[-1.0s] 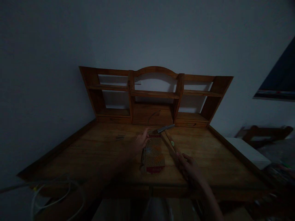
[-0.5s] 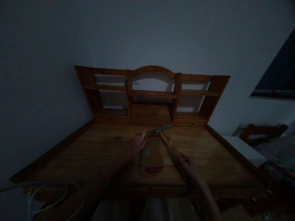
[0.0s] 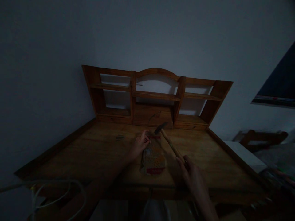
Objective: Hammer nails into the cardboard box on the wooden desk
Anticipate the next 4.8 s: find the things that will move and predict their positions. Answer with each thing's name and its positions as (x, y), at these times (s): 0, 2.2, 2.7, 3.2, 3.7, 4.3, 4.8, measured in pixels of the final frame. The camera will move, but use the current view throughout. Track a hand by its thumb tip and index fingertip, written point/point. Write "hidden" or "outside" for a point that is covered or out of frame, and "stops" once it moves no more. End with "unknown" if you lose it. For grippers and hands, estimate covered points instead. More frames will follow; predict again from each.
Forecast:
wooden-handled hammer: (171, 144) (177, 145) (180, 146) (180, 146) (180, 145) (180, 146) (182, 144)
small metal nail: hidden hidden (120, 133) (130, 138) (136, 142) (150, 144) (150, 144)
left hand: (150, 141)/(149, 133) (121, 132)/(120, 131) (122, 131)/(120, 132) (130, 136)/(131, 137) (137, 140)/(134, 133) (150, 143)/(147, 138) (151, 144)/(147, 139)
right hand: (180, 161)/(181, 162) (186, 157)/(184, 163) (186, 156)/(187, 163) stops

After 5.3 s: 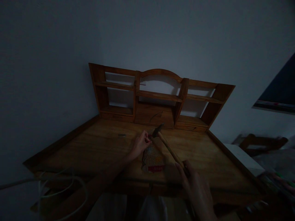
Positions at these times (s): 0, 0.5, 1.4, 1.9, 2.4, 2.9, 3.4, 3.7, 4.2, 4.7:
wooden-handled hammer: (170, 149) (166, 152) (168, 145) (165, 150) (163, 152) (166, 150) (169, 148) (174, 145) stops
right hand: (181, 167)/(181, 165) (176, 169)/(177, 168) (178, 165)/(180, 161) (176, 168)/(179, 164) (174, 168)/(177, 165) (177, 166)/(179, 165) (179, 164)/(179, 164) (181, 159)/(180, 162) stops

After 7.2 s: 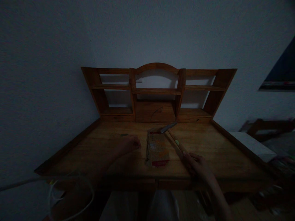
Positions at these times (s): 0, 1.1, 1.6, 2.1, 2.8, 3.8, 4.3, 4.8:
wooden-handled hammer: (177, 141) (175, 141) (176, 142) (176, 141) (167, 147) (166, 139) (166, 134) (166, 132)
right hand: (186, 154)/(186, 162) (185, 153)/(187, 162) (186, 154)/(186, 162) (186, 156)/(186, 158) (181, 163)/(184, 160) (178, 154)/(181, 154) (178, 147)/(181, 150) (177, 143)/(179, 147)

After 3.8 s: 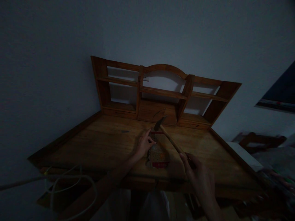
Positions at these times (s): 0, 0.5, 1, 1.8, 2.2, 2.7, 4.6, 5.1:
wooden-handled hammer: (172, 141) (172, 136) (173, 134) (170, 134) (167, 136) (166, 138) (180, 144) (179, 144)
right hand: (184, 157)/(185, 157) (184, 150)/(185, 153) (184, 146)/(183, 150) (181, 145)/(181, 148) (176, 148)/(178, 151) (175, 150)/(177, 153) (189, 153)/(187, 160) (189, 153)/(186, 159)

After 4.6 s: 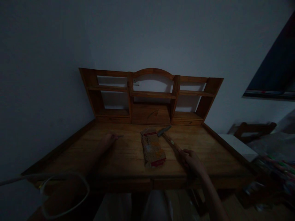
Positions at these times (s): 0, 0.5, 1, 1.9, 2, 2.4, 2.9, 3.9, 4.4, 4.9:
small metal nail: hidden hidden hidden (151, 165) (148, 157) (147, 140) stops

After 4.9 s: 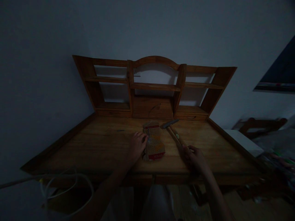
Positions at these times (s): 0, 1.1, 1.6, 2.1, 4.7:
wooden-handled hammer: hidden (177, 135) (177, 135) (171, 139) (175, 134)
left hand: (147, 137)/(149, 138) (148, 137)/(149, 138) (149, 138)/(149, 139) (149, 139)/(151, 138) (122, 124)/(122, 121)

